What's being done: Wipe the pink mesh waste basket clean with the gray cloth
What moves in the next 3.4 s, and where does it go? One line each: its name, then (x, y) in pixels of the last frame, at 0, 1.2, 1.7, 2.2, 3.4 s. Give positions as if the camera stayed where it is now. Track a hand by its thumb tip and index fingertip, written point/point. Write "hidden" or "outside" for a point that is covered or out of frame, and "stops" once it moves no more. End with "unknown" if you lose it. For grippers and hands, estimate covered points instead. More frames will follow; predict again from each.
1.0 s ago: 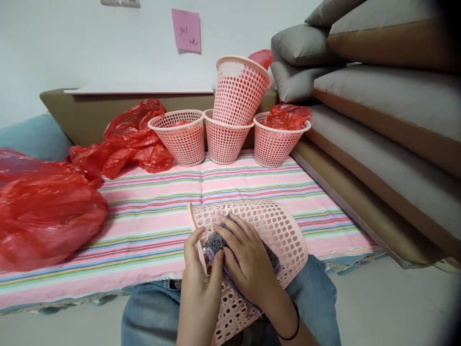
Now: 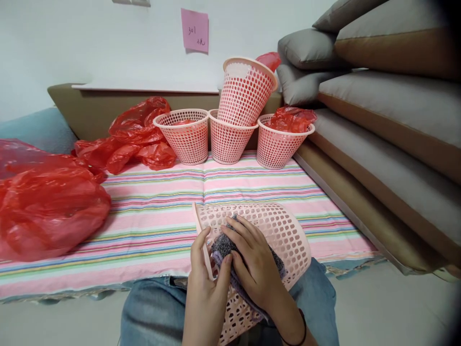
pink mesh waste basket: (252, 259) (252, 260) (255, 264) hidden (244, 274)
gray cloth: (243, 262) (245, 261) (247, 267) (247, 264) (256, 255)
right hand: (234, 251)/(220, 229) (235, 250)/(221, 227) (237, 253)/(225, 227) (231, 279)/(226, 240) (246, 244)/(244, 217)

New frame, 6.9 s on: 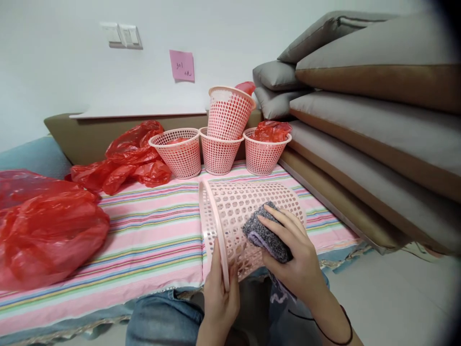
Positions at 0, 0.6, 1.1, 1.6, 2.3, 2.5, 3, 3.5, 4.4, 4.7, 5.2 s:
pink mesh waste basket: (249, 227) (233, 230) (236, 229) (240, 235) (238, 234) (238, 234) (237, 233) (239, 232) (239, 230) (234, 232) (235, 233)
gray cloth: (269, 234) (251, 241) (257, 245) (281, 216) (271, 217) (271, 217) (270, 213) (293, 222) (235, 224) (265, 215) (271, 216)
left hand: (231, 264)/(218, 239) (224, 275)/(205, 253) (214, 229)/(204, 215) (213, 266)/(202, 249) unknown
right hand: (266, 245)/(258, 219) (249, 248)/(243, 226) (255, 253)/(249, 230) (275, 211)/(275, 194) (272, 208)/(265, 199) (265, 213)/(262, 200) (267, 211)/(266, 196) (295, 210)/(295, 203) (233, 224)/(229, 204) (263, 210)/(263, 196) (268, 211)/(268, 197)

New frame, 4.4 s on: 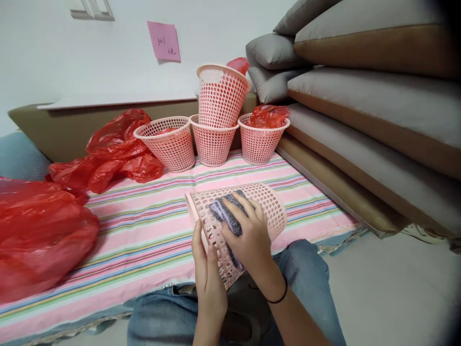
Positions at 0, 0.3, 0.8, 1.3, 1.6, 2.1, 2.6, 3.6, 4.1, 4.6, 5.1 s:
gray cloth: (231, 221) (264, 208) (270, 209) (233, 224) (271, 208) (274, 207) (269, 203) (260, 204) stops
left hand: (209, 242)/(196, 223) (211, 242)/(199, 222) (210, 244)/(193, 225) (210, 249)/(193, 228) (214, 254)/(199, 231) (219, 260)/(199, 234) (218, 260)/(197, 237) (217, 267)/(198, 244) (217, 272)/(196, 249) (221, 273)/(199, 249) (222, 274)/(202, 251)
right hand: (229, 221)/(224, 199) (261, 203)/(260, 188) (266, 204)/(266, 189) (231, 229)/(222, 205) (266, 203)/(263, 187) (271, 203)/(269, 188) (264, 196)/(261, 182) (252, 199)/(247, 184) (253, 201)/(248, 185) stops

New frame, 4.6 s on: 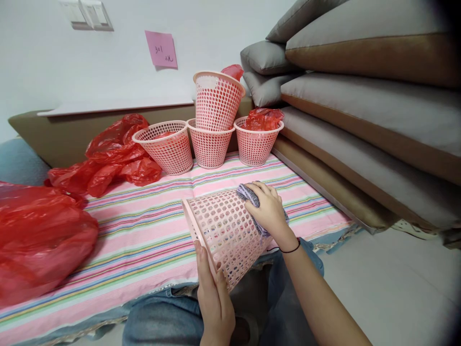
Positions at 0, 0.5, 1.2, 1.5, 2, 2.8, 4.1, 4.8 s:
gray cloth: (255, 205) (255, 205) (245, 218) (224, 231) (222, 231) (221, 236) (224, 240) (224, 240)
left hand: (217, 269)/(196, 247) (218, 270)/(199, 249) (223, 287)/(201, 265) (223, 287)/(200, 266) (204, 259)/(192, 237) (207, 257)/(190, 238) (210, 266)/(191, 246) unknown
right hand: (250, 201)/(245, 186) (250, 202)/(245, 186) (241, 213)/(234, 194) (209, 231)/(201, 209) (207, 230)/(201, 210) (209, 232)/(201, 212) (214, 238)/(204, 217) (214, 238)/(204, 217)

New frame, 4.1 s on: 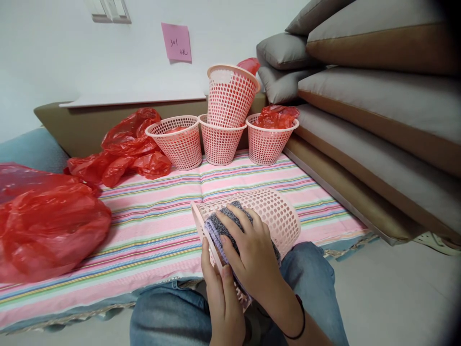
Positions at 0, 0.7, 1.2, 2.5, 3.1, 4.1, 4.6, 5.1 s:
gray cloth: (236, 238) (235, 238) (236, 237) (235, 236) (236, 236) (259, 224) (288, 210) (254, 223)
right hand: (225, 235)/(216, 213) (226, 236)/(216, 213) (226, 236)/(216, 214) (225, 234)/(216, 212) (220, 240)/(213, 214) (252, 219)/(245, 198) (280, 198)/(277, 184) (240, 220)/(231, 200)

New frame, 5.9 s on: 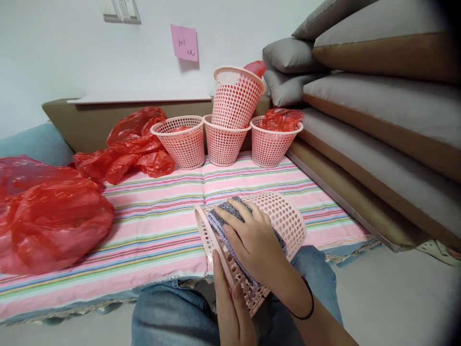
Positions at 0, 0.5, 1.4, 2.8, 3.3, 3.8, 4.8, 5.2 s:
pink mesh waste basket: (249, 244) (250, 242) (250, 243) (253, 238) (254, 242) (255, 248) (256, 254) (257, 253)
gray cloth: (240, 232) (240, 228) (240, 227) (291, 219) (295, 231) (301, 240) (276, 239) (250, 249)
left hand: (230, 279)/(207, 253) (229, 276)/(205, 252) (228, 280)/(203, 257) (230, 278)/(226, 255) (219, 290)/(213, 270) unknown
right hand: (228, 225)/(214, 209) (223, 230)/(207, 208) (219, 230)/(206, 208) (282, 206)/(282, 190) (285, 221)/(286, 202) (288, 235)/(292, 212) (263, 241)/(261, 214) (237, 258)/(229, 226)

